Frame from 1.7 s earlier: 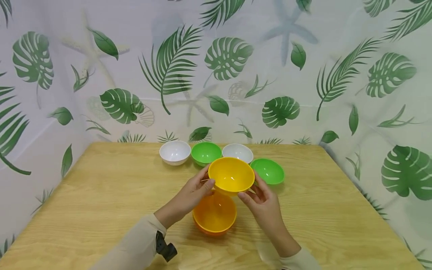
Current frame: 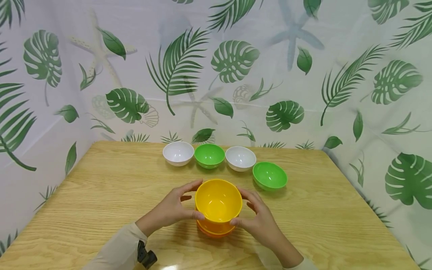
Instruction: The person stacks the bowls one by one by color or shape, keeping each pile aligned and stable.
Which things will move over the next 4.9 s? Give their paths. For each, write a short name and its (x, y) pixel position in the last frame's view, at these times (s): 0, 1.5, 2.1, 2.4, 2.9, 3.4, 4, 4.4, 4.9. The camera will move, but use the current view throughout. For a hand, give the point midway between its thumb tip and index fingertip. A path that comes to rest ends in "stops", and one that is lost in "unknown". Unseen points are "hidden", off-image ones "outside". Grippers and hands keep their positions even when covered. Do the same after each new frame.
yellow plastic bowl: (219, 202) (216, 211) (216, 210) (216, 210) (215, 209) (220, 212) stops
left hand: (213, 191) (213, 200) (213, 200) (213, 201) (214, 195) (222, 174) (250, 154) (253, 153) (256, 158)
right hand: (237, 197) (234, 205) (234, 205) (234, 204) (236, 202) (250, 188) (275, 179) (289, 176) (289, 175)

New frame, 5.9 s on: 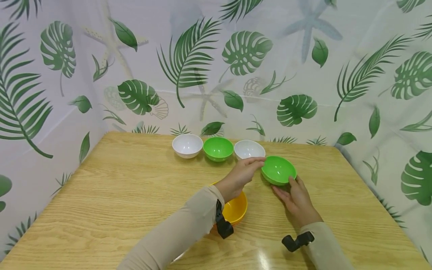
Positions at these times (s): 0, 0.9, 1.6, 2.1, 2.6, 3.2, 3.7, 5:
green plastic bowl: (278, 171) (278, 171) (271, 167) (269, 170) (262, 170) (256, 168) (256, 171) (243, 177)
left hand: (268, 157) (262, 157) (256, 155) (257, 156) (250, 158) (244, 157) (245, 158) (235, 169)
right hand: (293, 171) (294, 171) (286, 166) (285, 168) (284, 171) (271, 173) (273, 174) (260, 178)

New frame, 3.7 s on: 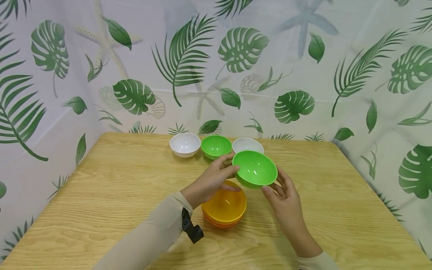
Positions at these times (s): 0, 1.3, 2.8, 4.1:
green plastic bowl: (254, 169) (242, 176) (225, 196) (224, 199)
left hand: (243, 157) (233, 167) (221, 186) (219, 187)
right hand: (271, 171) (258, 176) (241, 193) (242, 191)

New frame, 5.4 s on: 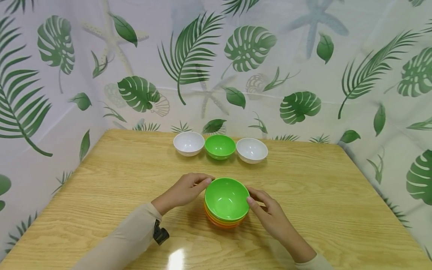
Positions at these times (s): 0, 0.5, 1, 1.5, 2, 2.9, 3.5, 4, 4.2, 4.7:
green plastic bowl: (220, 147) (220, 147) (220, 147) (220, 147) (220, 147) (220, 147) (220, 151) (225, 153) (227, 155) (236, 163)
left hand: (220, 175) (219, 163) (215, 154) (216, 151) (218, 150) (218, 150) (219, 152) (221, 154) (223, 156) (228, 159)
right hand: (250, 187) (253, 186) (256, 185) (262, 182) (271, 175) (263, 170) (264, 168) (264, 167) (265, 165) (261, 163)

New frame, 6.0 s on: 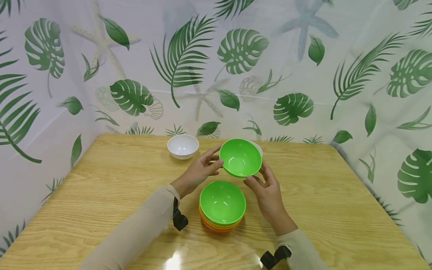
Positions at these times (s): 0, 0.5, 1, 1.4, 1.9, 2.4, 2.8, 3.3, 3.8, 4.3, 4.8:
green plastic bowl: (240, 157) (240, 160) (237, 168) (231, 178) (228, 189) (224, 196) (222, 199) stops
left hand: (228, 150) (228, 154) (227, 160) (223, 168) (222, 179) (220, 186) (218, 189) (218, 190) (218, 190) (217, 191) (210, 171)
right hand: (256, 164) (259, 163) (254, 170) (249, 176) (245, 185) (242, 192) (240, 195) (240, 195) (240, 194) (241, 195) (250, 180)

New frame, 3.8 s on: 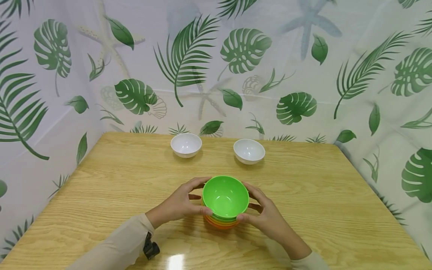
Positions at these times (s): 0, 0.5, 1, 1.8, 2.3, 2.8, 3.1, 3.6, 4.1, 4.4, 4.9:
white plastic bowl: (186, 145) (186, 145) (186, 145) (186, 145) (186, 145) (185, 147) (187, 150) (196, 148) (202, 149) (208, 151) (215, 152)
left hand: (221, 188) (220, 189) (213, 169) (182, 131) (182, 142) (184, 146) (186, 147) (194, 146) (199, 146) (205, 146) (210, 146)
right hand: (243, 193) (243, 193) (253, 179) (247, 145) (242, 147) (241, 153) stops

